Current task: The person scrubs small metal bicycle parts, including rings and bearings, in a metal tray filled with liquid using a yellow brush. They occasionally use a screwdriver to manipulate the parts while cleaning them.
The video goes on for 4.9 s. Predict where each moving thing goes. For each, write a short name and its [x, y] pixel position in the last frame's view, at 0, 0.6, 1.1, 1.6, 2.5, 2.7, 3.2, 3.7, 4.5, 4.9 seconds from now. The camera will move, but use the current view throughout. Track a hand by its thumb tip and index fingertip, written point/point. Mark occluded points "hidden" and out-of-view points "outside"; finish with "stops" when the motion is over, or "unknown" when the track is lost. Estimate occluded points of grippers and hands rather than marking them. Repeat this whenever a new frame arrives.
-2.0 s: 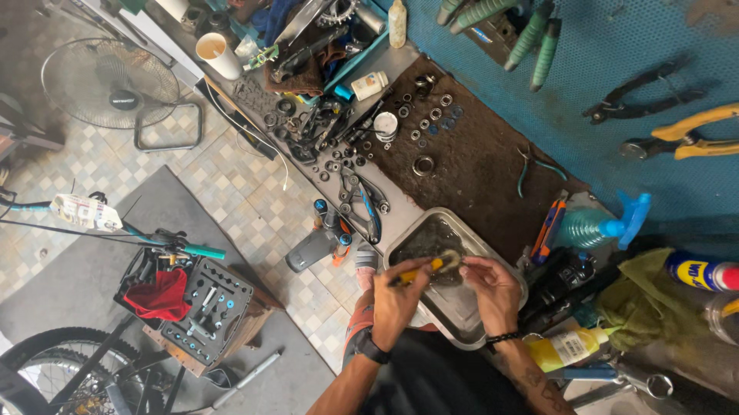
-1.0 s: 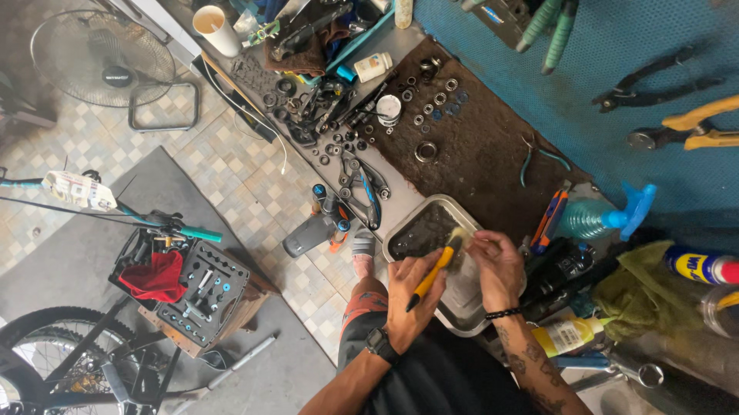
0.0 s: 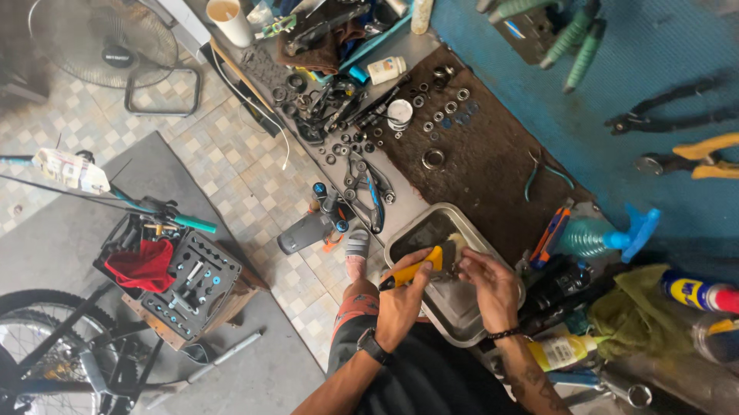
yellow-handled brush: [420, 266] [384, 274] [378, 259] [393, 245] [445, 226] [464, 216] [466, 223] stops
orange and blue utility knife: [551, 235] [551, 235] [551, 235] [551, 235] [551, 235] [551, 235] [559, 223] [542, 201] [449, 299] [449, 304]
small metal bearing: [457, 269] [436, 143] [436, 130] stops
large steel ring bearing: [434, 158] [434, 158] [417, 161] [436, 202] [471, 280] [483, 281] [474, 311] [495, 299] [497, 283] [497, 302]
left hand: [430, 266]/[432, 253] [400, 284]/[395, 268] [400, 261]/[392, 256] [410, 247]/[401, 243] [419, 211]/[415, 212] [425, 188]/[423, 172] [565, 238]/[564, 212] [558, 206]/[548, 194] [465, 319]/[467, 293] [462, 324]/[466, 305]
right hand: [465, 264]/[466, 253] [432, 142]/[430, 137] [421, 171]/[421, 164] [459, 221]/[466, 219] [469, 285]/[479, 286] [475, 286]/[502, 280] [472, 297]/[491, 293] [493, 302]/[513, 298] [498, 303]/[512, 278] [507, 323]/[510, 290]

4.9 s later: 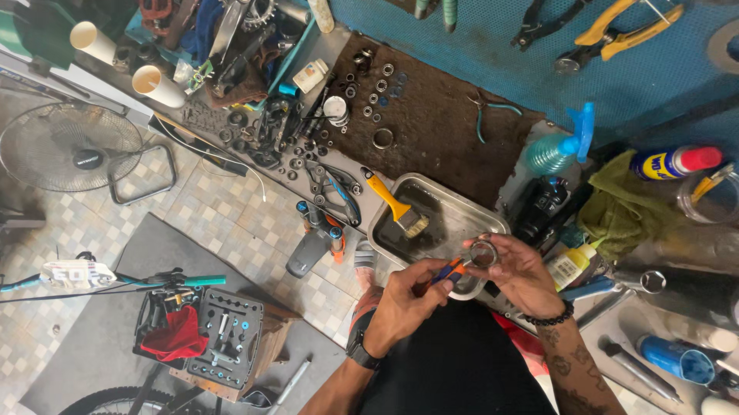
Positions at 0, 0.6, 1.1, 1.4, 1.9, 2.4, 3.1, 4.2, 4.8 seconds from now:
orange and blue utility knife: [446, 273] [437, 284] [444, 278] [443, 274] [443, 271] [449, 273] [450, 275] [444, 265] [461, 270]
large steel ring bearing: [483, 254] [484, 260] [483, 269] [478, 263] [479, 255] [482, 259] [483, 262] [502, 249] [497, 254]
left hand: [448, 286]/[450, 268] [442, 278]/[453, 273] [444, 286]/[449, 274] [446, 287]/[447, 266] [451, 282]/[448, 260] [453, 283]/[453, 263] [454, 284]/[455, 262] [450, 269]/[443, 255] [463, 277]/[467, 258]
right hand: [494, 269]/[486, 237] [501, 275]/[494, 248] [493, 284]/[484, 253] [485, 279]/[485, 251] [481, 272]/[484, 245] [487, 275]/[487, 244] [492, 279]/[489, 249] [507, 254]/[507, 254] [507, 269]/[503, 238]

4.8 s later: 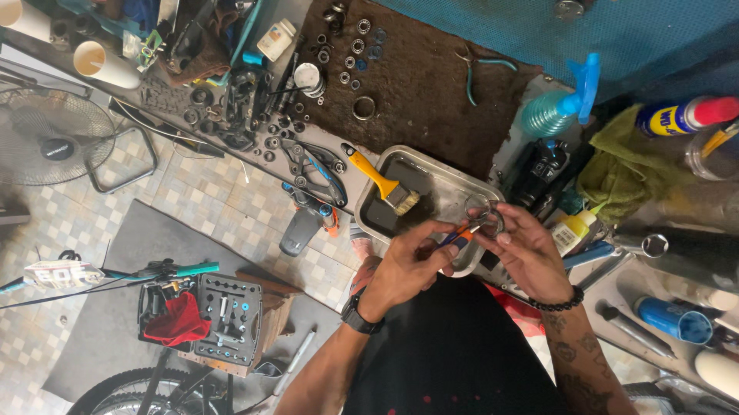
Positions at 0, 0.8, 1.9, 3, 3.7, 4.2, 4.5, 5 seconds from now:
orange and blue utility knife: [455, 239] [451, 248] [451, 249] [450, 252] [451, 250] [437, 235] [447, 224] [482, 91]
large steel ring bearing: [490, 222] [491, 228] [486, 231] [484, 238] [482, 229] [492, 212] [499, 212] [467, 207]
left hand: [453, 250]/[458, 229] [450, 251]/[458, 236] [459, 260]/[458, 239] [454, 265]/[457, 246] [460, 264]/[450, 235] [439, 245]/[436, 218] [446, 234]/[449, 209] [469, 107]/[478, 79]
right hand: [501, 237]/[496, 205] [503, 241]/[494, 210] [497, 248]/[492, 216] [495, 253]/[488, 223] [491, 244]/[489, 217] [484, 226]/[496, 197] [489, 224]/[502, 199] [460, 218]/[473, 195]

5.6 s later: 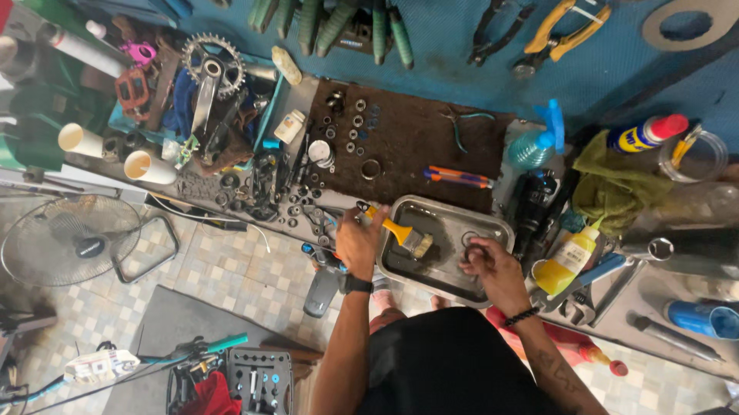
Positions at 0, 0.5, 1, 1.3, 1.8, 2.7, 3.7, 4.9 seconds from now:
yellow-handled brush: [395, 228] [415, 257] [413, 281] [422, 279] [411, 269] [425, 273] [413, 266] [415, 266]
large steel ring bearing: [471, 256] [458, 262] [454, 262] [454, 257] [450, 255] [463, 256] [454, 254] [451, 255]
left hand: [384, 209]/[355, 209] [422, 258]/[416, 258] [421, 276]/[418, 263] [432, 272]/[429, 262] [420, 265]/[416, 255] [432, 268]/[431, 257] [420, 261]/[415, 253] [426, 260]/[422, 251]
right hand: [473, 253]/[470, 242] [461, 263]/[460, 251] [460, 266]/[454, 254] [454, 269]/[450, 250] [457, 257]/[457, 241] [451, 266]/[448, 248] [462, 246]/[459, 240] [452, 257]/[456, 244]

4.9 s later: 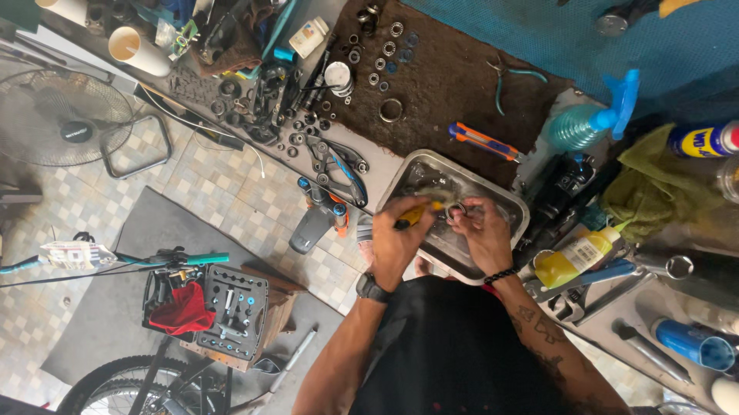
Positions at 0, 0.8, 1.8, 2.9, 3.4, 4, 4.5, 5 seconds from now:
yellow-handled brush: [418, 213] [418, 213] [412, 212] [415, 215] [423, 220] [415, 210] [432, 220] [425, 213]
right hand: [457, 215]/[464, 202] [456, 221]/[458, 198] [464, 209]/[458, 203] [466, 210]/[460, 204] [450, 219]/[460, 199] [470, 204]/[467, 192] [454, 218]/[458, 193] [456, 216]/[458, 193]

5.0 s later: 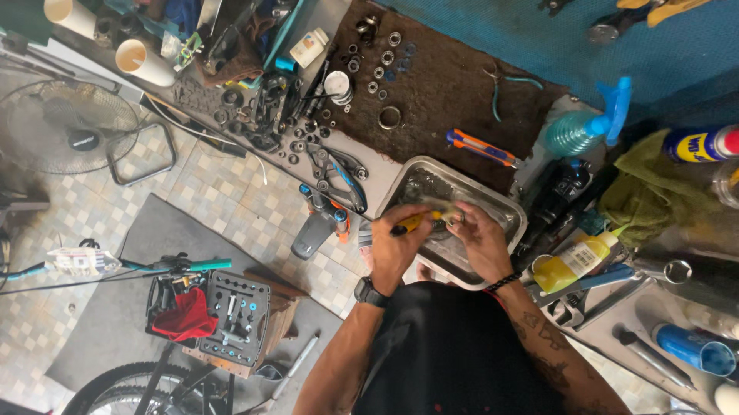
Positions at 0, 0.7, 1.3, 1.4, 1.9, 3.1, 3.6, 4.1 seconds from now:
large steel ring bearing: [455, 218] [459, 210] [455, 206] [464, 203] [464, 200] [458, 205] stops
left hand: [431, 222]/[433, 211] [431, 215]/[428, 204] [432, 212]/[431, 202] [431, 218]/[433, 206] [426, 213]/[420, 201] [423, 215]/[418, 203] [446, 222]/[441, 209] [435, 218]/[430, 207]
right hand: [452, 223]/[453, 200] [459, 220]/[464, 199] [455, 218]/[458, 196] [460, 212]/[464, 189] [461, 213]/[459, 187] [460, 216]/[456, 193] [458, 220]/[454, 190] [455, 219]/[458, 197]

